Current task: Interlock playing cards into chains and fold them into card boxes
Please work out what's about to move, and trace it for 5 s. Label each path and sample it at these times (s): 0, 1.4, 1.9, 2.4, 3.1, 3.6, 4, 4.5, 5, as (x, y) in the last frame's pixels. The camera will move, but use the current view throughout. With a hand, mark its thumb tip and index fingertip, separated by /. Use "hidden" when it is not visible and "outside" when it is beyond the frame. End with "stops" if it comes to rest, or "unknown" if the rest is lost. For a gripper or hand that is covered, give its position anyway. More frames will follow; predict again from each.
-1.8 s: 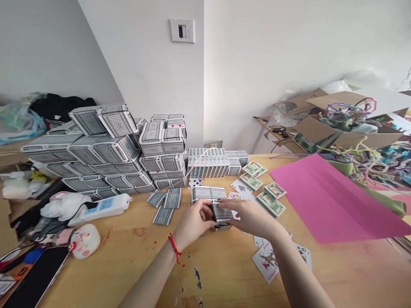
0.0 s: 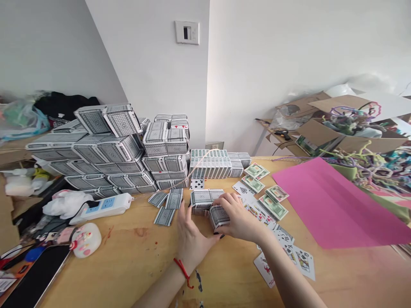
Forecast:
left hand: (216, 229)/(193, 208) (216, 234)/(215, 220) (215, 231)/(217, 220) (214, 229)/(215, 217) (214, 229)/(218, 221) (214, 229)/(218, 222) (213, 230)/(219, 224) (213, 229)/(219, 225) (216, 229)/(211, 211)
right hand: (220, 231)/(213, 208) (224, 226)/(215, 213) (224, 225)/(220, 212) stops

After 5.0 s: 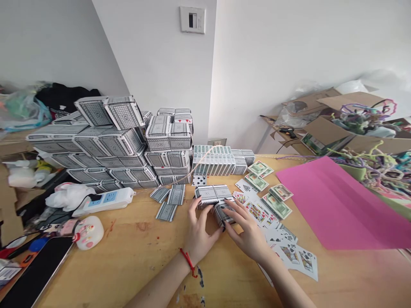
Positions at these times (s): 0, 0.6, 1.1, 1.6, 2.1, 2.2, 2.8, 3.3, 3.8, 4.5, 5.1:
left hand: (218, 226)/(214, 208) (218, 225)/(215, 209) (217, 224)/(214, 211) (217, 223)/(215, 207) (217, 224)/(214, 208) (218, 224)/(214, 207) (219, 221)/(215, 205) (219, 222)/(216, 205) (218, 220)/(216, 205) (218, 224)/(216, 205) (220, 224)/(214, 218)
right hand: (229, 224)/(222, 212) (229, 224)/(223, 213) (228, 224)/(222, 213) (228, 223)/(222, 212) (227, 223)/(220, 212) (227, 223)/(220, 211) (237, 221)/(223, 211) (235, 221)/(223, 213) (234, 221)/(223, 214) (240, 224)/(239, 198) (227, 230)/(237, 200)

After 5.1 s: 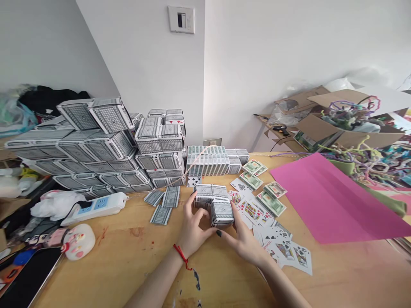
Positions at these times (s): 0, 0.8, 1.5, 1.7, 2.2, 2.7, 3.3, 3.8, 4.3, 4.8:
left hand: (215, 225)/(209, 219) (215, 223)/(212, 221) (215, 225)/(212, 220) (216, 226)/(212, 221) (213, 219)/(212, 217) (212, 217)/(212, 206) (208, 215)/(212, 206) (213, 219)/(212, 216) (218, 217)/(211, 225) (217, 216)/(211, 224)
right hand: (222, 231)/(232, 200) (220, 223)/(233, 200) (230, 218)/(232, 199) (228, 218)/(232, 200) (234, 212)/(229, 202) (235, 212)/(227, 202) (232, 215)/(229, 201) (233, 215)/(230, 202) stops

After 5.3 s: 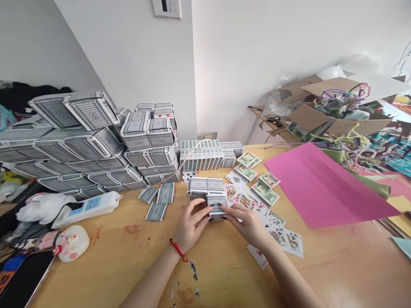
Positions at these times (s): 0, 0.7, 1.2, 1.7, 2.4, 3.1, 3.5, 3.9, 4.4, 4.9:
left hand: (207, 218)/(214, 209) (207, 220)/(212, 208) (209, 222)/(211, 206) (210, 222)/(213, 209) (216, 227)/(222, 218) (209, 220)/(211, 207) stops

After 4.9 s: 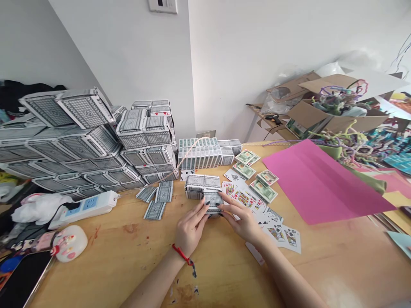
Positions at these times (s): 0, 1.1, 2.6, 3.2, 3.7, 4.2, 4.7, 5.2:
left hand: (206, 217)/(210, 205) (203, 215)/(212, 207) (206, 216)/(209, 209) (201, 219)/(208, 203) (207, 215)/(207, 197) (204, 204)/(206, 198) (203, 202)/(207, 198) (216, 222)/(209, 200)
right hand: (225, 214)/(218, 210) (221, 214)/(218, 211) (215, 219)/(209, 206) (213, 214)/(212, 207) (222, 210)/(219, 203) (221, 211)/(219, 204) (221, 212)/(218, 206) (220, 213)/(217, 209)

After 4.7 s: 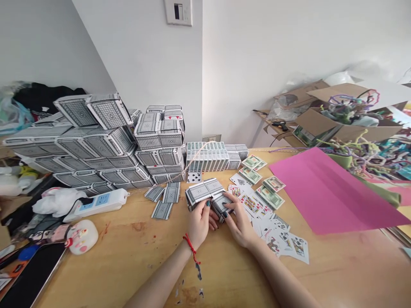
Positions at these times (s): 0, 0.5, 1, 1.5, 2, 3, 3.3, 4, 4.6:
left hand: (210, 204)/(214, 201) (223, 224)/(216, 202) (223, 221)/(215, 205) (221, 221)/(210, 203) (220, 222)/(209, 204) (218, 221)/(208, 203) stops
right hand: (228, 215)/(225, 209) (227, 216)/(224, 212) (227, 218)/(224, 213) (226, 218)/(223, 213) (224, 218)/(220, 213) (223, 220)/(221, 212) (225, 220)/(221, 217) (222, 224)/(215, 221) (225, 220)/(219, 215)

